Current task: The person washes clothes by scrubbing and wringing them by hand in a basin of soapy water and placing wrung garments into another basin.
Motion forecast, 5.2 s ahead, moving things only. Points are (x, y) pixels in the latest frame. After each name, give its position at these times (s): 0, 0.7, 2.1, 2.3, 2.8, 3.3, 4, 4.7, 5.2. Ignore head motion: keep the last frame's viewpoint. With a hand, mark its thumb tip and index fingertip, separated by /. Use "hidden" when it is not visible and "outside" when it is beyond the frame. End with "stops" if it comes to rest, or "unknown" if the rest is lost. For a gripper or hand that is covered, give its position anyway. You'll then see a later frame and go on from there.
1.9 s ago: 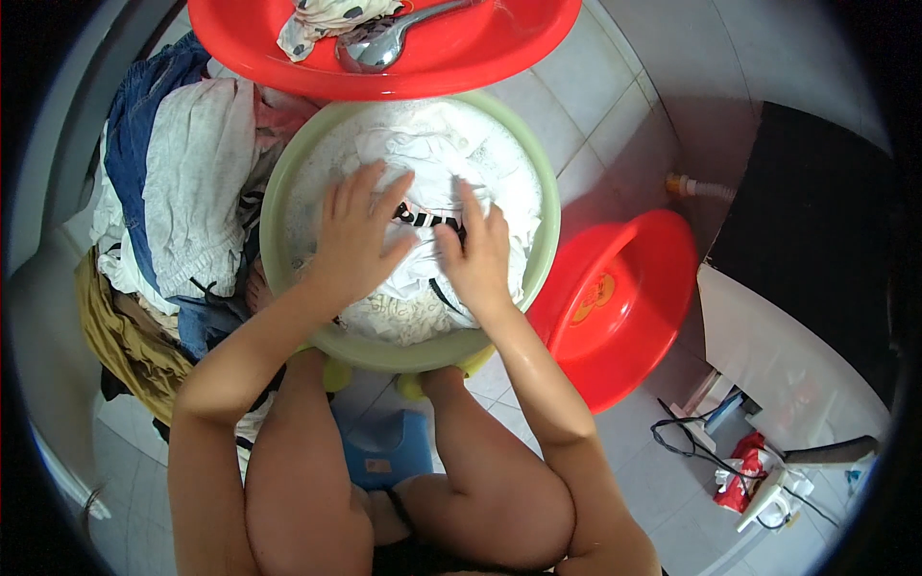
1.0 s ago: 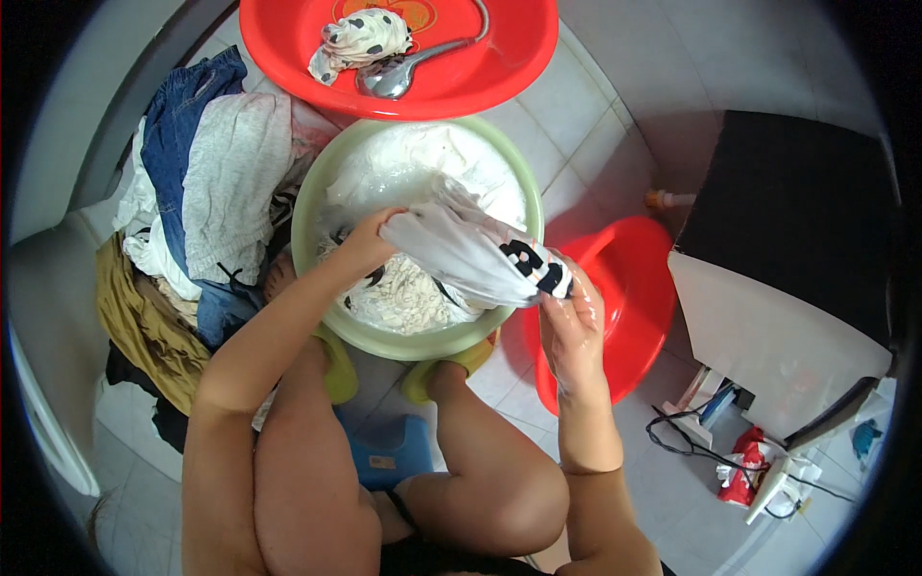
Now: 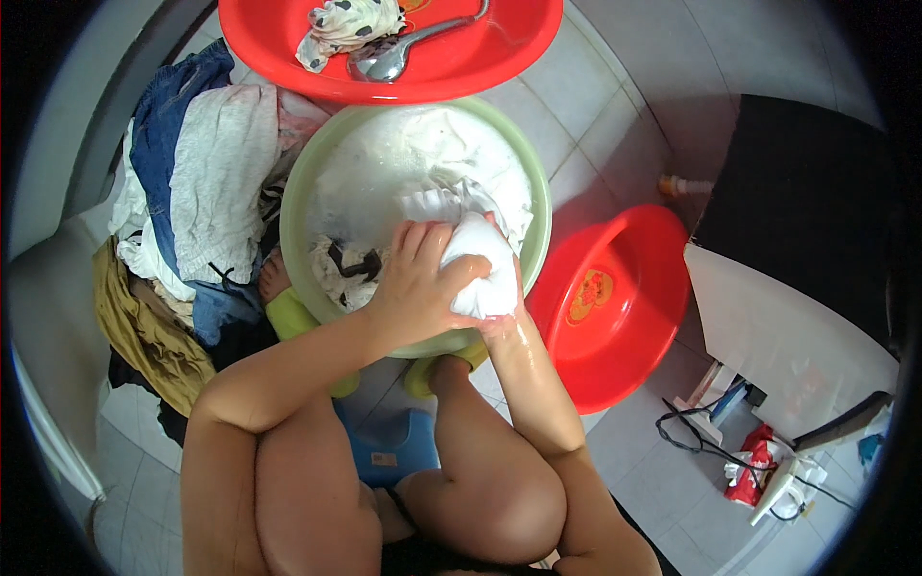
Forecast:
white garment with black striped trim: (473, 256) (424, 236) (417, 242) (417, 242) (431, 261) (455, 242) (484, 263) (444, 248) (436, 253)
left hand: (473, 310)/(475, 264) (376, 264)/(370, 227) (392, 201)/(396, 166) (380, 201)/(375, 172) (396, 277)/(413, 243) (373, 229)/(400, 170) (386, 249)/(422, 191) (384, 204)/(409, 182) (361, 216)/(398, 190)
right hand: (484, 231)/(444, 223) (486, 230)/(485, 211) (469, 226)/(484, 198) (465, 227)/(478, 211) (456, 259)/(461, 221) (574, 273)/(560, 245) (623, 263)/(588, 256) (569, 230)/(528, 224) (499, 274)/(498, 247)

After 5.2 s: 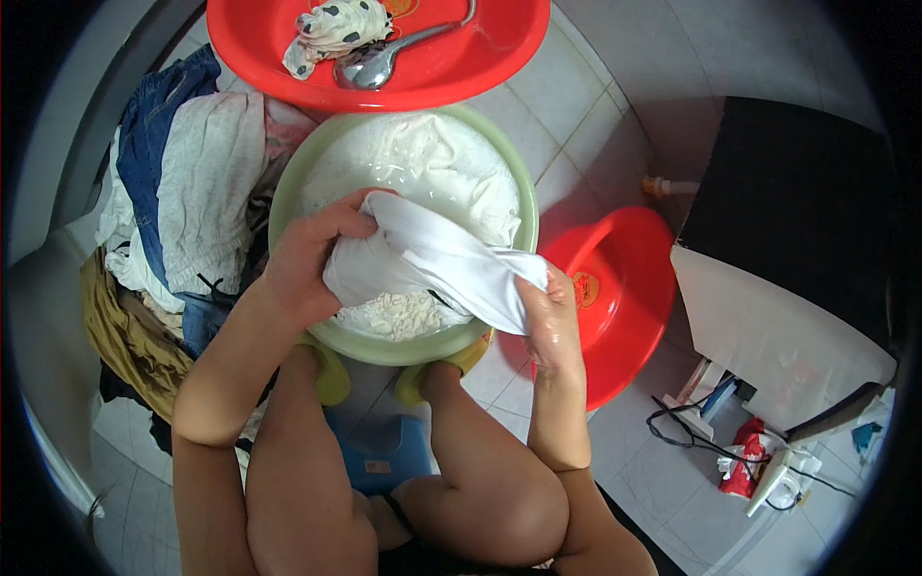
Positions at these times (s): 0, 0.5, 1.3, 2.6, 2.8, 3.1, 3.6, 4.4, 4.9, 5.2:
white garment with black striped trim: (432, 262) (442, 265) (416, 258) (391, 240) (401, 253) (406, 247) (369, 237) (409, 256) (388, 249) (379, 219)
left hand: (358, 227)/(395, 200) (357, 224)/(398, 197) (387, 196)/(399, 182) (473, 257)/(465, 251) (416, 179)/(410, 184) (399, 182)/(391, 184) (436, 217)/(440, 208) (434, 187)/(426, 194) (378, 217)/(377, 203) (423, 242)/(444, 231)
right hand: (495, 282)/(493, 254) (547, 263)/(495, 254) (469, 217)/(458, 211) (425, 229)/(406, 226) (431, 201)/(411, 210) (433, 201)/(431, 199) (423, 187)/(398, 188) (430, 198)/(399, 206) (410, 225)/(414, 208) (424, 245)/(429, 212)

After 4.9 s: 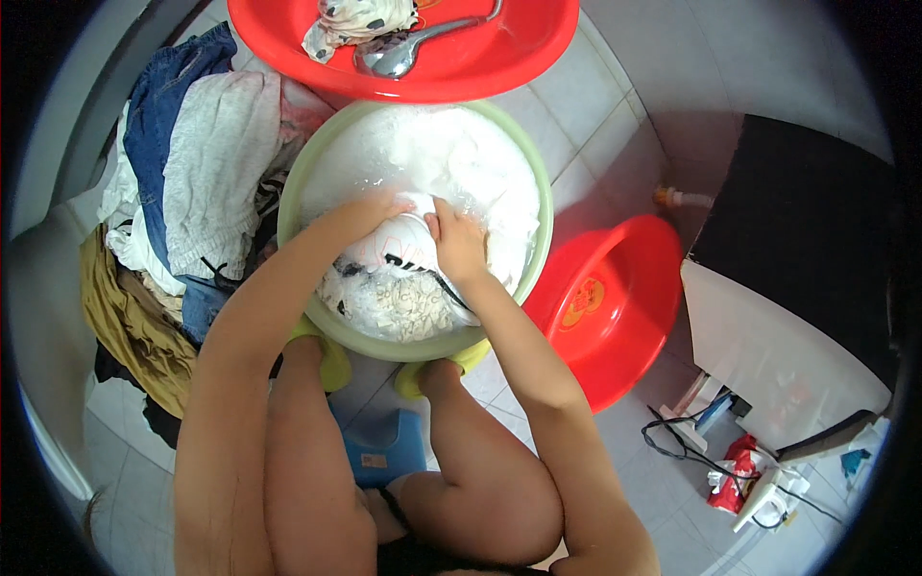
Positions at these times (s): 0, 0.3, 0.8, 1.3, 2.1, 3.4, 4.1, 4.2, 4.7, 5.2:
white garment with black striped trim: (406, 245) (406, 212) (549, 303) (458, 258) (452, 263) (473, 305) (407, 76) (398, 47) (377, 38) (387, 54)
left hand: (398, 212)/(397, 197) (448, 241)/(470, 232) (436, 265)/(435, 197) (471, 337)/(488, 292) (455, 280)/(465, 244) (459, 255)/(487, 269) (365, 9)/(395, 12) outside outside (377, 36)/(395, 21)
right hand: (431, 222)/(436, 206) (445, 244)/(453, 212) (639, 382)/(628, 314) (495, 234)/(441, 237) (489, 259)/(444, 251) (473, 329)/(490, 293) (489, 16)/(441, 30) outside/(430, 11) (424, 15)/(418, 21) (485, 54)/(462, 45)

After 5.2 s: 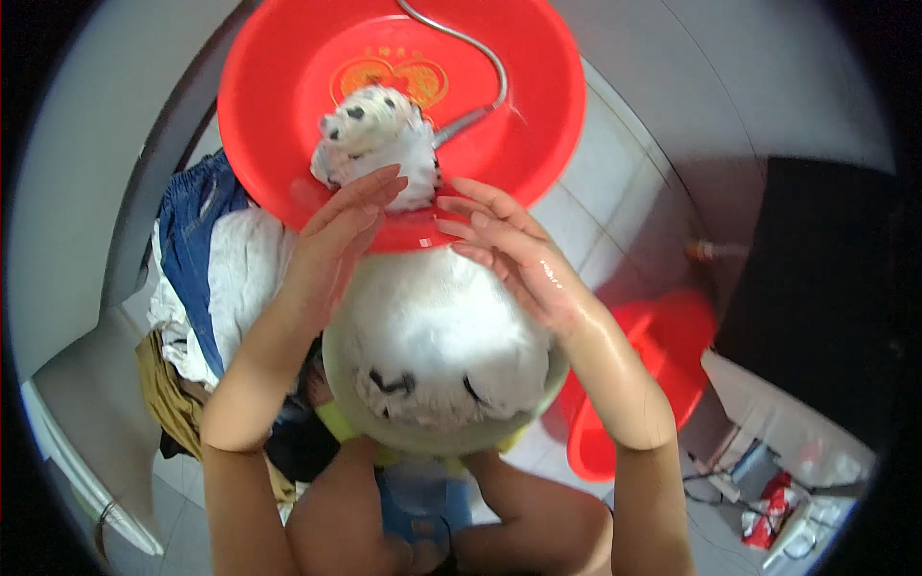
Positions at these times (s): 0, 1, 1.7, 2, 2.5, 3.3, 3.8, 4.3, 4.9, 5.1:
plain cream garment: (483, 324) (481, 303) (472, 318) (466, 329) (479, 357) (474, 318) (464, 342) (537, 370) (469, 369) (455, 377)
left hand: (367, 215)/(385, 173) (434, 326)/(432, 310) (433, 301)/(432, 267) (428, 328)/(404, 301) (412, 380)/(406, 368) (426, 313)/(423, 292) (474, 367)/(465, 341) (424, 336)/(419, 316) (437, 373)/(458, 356) (432, 391)/(456, 382)
right hand: (478, 216)/(458, 188) (448, 350)/(451, 340) (480, 310)/(502, 264) (499, 329)/(499, 307) (520, 360)/(525, 341) (460, 322)/(469, 292) (468, 302)/(449, 304) (574, 387)/(559, 350) (533, 367)/(529, 346) (469, 395)/(485, 342)

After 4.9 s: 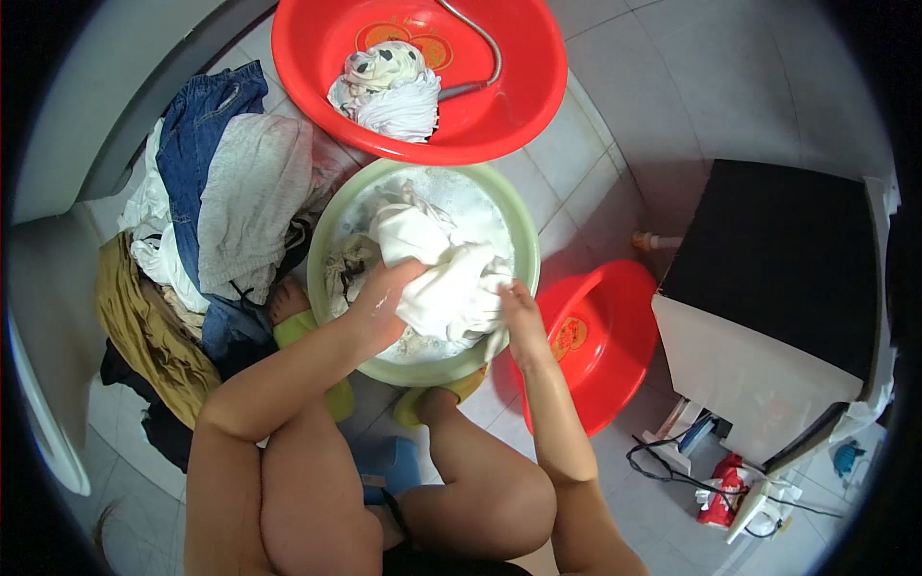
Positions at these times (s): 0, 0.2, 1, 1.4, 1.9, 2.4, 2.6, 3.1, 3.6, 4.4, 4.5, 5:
plain cream garment: (444, 274) (431, 277) (438, 277) (445, 273) (415, 279) (426, 258) (422, 259) (422, 258) (446, 264) (439, 275) (434, 263) (412, 274)
left hand: (420, 263)/(438, 255) (413, 280)/(434, 277) (442, 356)/(440, 339) (413, 242)/(414, 214) (396, 231)/(388, 217) (424, 231)/(429, 217) (419, 229)/(418, 211) (447, 274)/(447, 263) (471, 261)/(457, 258) (396, 268)/(412, 245) (404, 237)/(413, 209) (386, 241)/(381, 232)
right hand: (498, 287)/(493, 271) (437, 309)/(456, 259) (481, 328)/(482, 310) (491, 272)/(496, 262) (428, 249)/(435, 234) (438, 255)/(445, 227) (436, 247)/(440, 237) (437, 219)/(423, 225) (457, 253)/(435, 248) (466, 291)/(470, 272) (475, 261)/(478, 248) (433, 235)/(441, 229)

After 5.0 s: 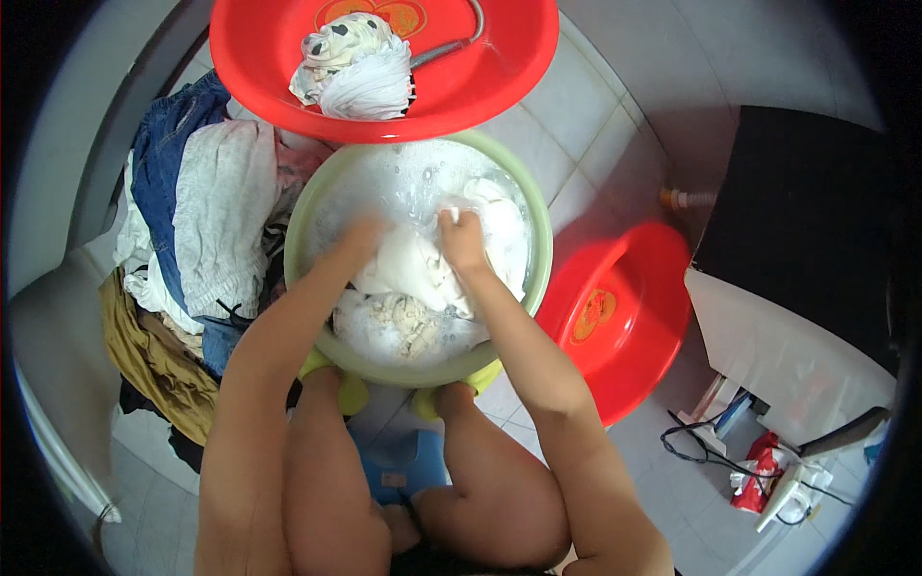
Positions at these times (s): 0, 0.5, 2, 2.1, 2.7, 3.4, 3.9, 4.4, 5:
plain cream garment: (418, 259) (417, 270) (403, 244) (397, 243) (413, 262) (412, 268) (414, 283) (436, 274) (424, 254)
left hand: (386, 226)/(380, 216) (439, 231)/(431, 228) (457, 277)/(455, 271) (462, 282)/(458, 275) (423, 195)/(421, 212) (398, 223)/(398, 215) (455, 242)/(442, 243) (435, 228)/(425, 225) (419, 245)/(423, 216)
right hand: (434, 215)/(445, 206) (428, 231)/(403, 233) (447, 195)/(424, 207) (448, 198)/(423, 210) (451, 222)/(422, 230) (434, 233)/(442, 221) (447, 233)/(419, 232) (473, 229)/(439, 234) (435, 259)/(441, 240)

